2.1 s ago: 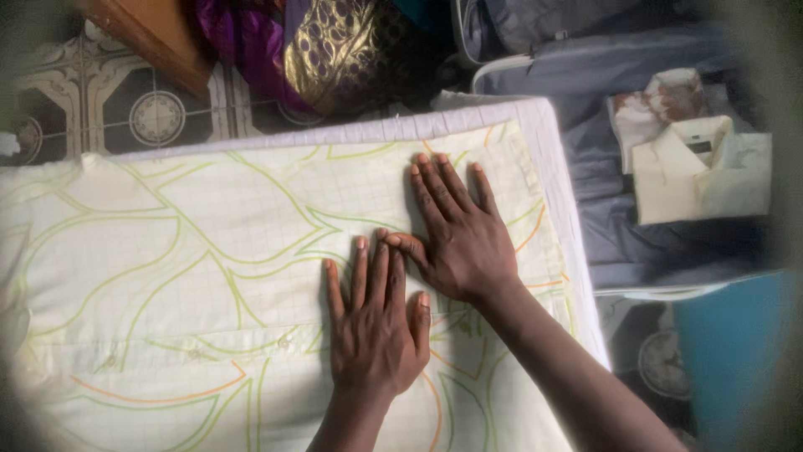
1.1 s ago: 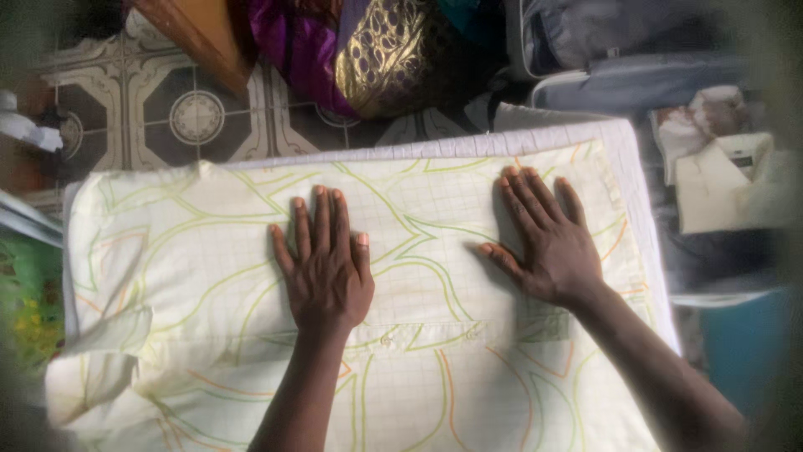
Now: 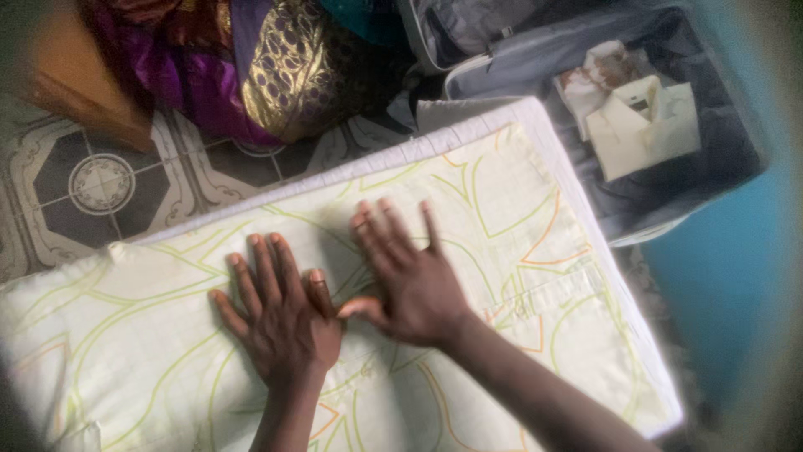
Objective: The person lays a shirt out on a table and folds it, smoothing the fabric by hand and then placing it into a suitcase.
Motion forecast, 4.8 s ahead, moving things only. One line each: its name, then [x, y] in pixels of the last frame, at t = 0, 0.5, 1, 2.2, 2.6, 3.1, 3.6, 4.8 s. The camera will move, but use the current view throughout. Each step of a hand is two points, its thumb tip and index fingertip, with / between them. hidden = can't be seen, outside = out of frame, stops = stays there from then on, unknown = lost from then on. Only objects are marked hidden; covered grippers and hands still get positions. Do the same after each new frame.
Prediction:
left hand: [316, 274]/[271, 235] [320, 277]/[263, 239] [324, 285]/[269, 239] [332, 276]/[292, 238] [65, 295]/[26, 273] [139, 325]/[105, 287] [48, 344]/[43, 354] [54, 341]/[51, 358]
right hand: [345, 311]/[364, 220] [540, 192]/[577, 142] [323, 298]/[320, 224] [341, 290]/[344, 227] [338, 290]/[346, 224] [335, 287]/[341, 220] [332, 285]/[339, 219] [339, 279]/[345, 209]

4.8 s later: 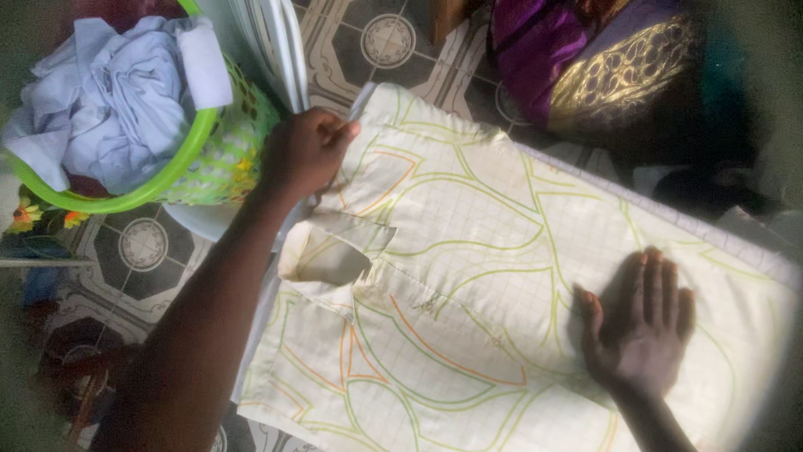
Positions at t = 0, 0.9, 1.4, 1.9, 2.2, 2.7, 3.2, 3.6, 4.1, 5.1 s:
left hand: [357, 130]/[337, 136] [419, 181]/[415, 161] [415, 167]/[396, 100] [432, 153]/[398, 96] [438, 153]/[409, 92] [440, 154]/[403, 97] [439, 148]/[399, 90] [438, 145]/[396, 90] [428, 147]/[395, 88] [432, 140]/[393, 83]
right hand: [587, 296]/[647, 254] [582, 296]/[640, 256] [582, 297]/[639, 259] [533, 262]/[596, 229] [425, 218]/[471, 155] [775, 292]/outside [600, 320]/[667, 275] [757, 360]/outside [766, 333]/outside outside

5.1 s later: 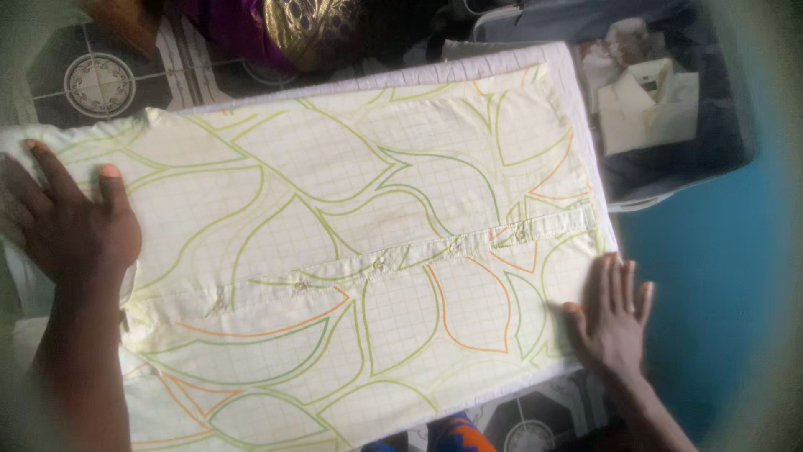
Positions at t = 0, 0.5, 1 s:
left hand: [113, 169]/[27, 146] [290, 299]/[223, 252] [244, 411]/[184, 380]
right hand: [558, 309]/[598, 257] [575, 292]/[621, 248] [579, 291]/[624, 249]

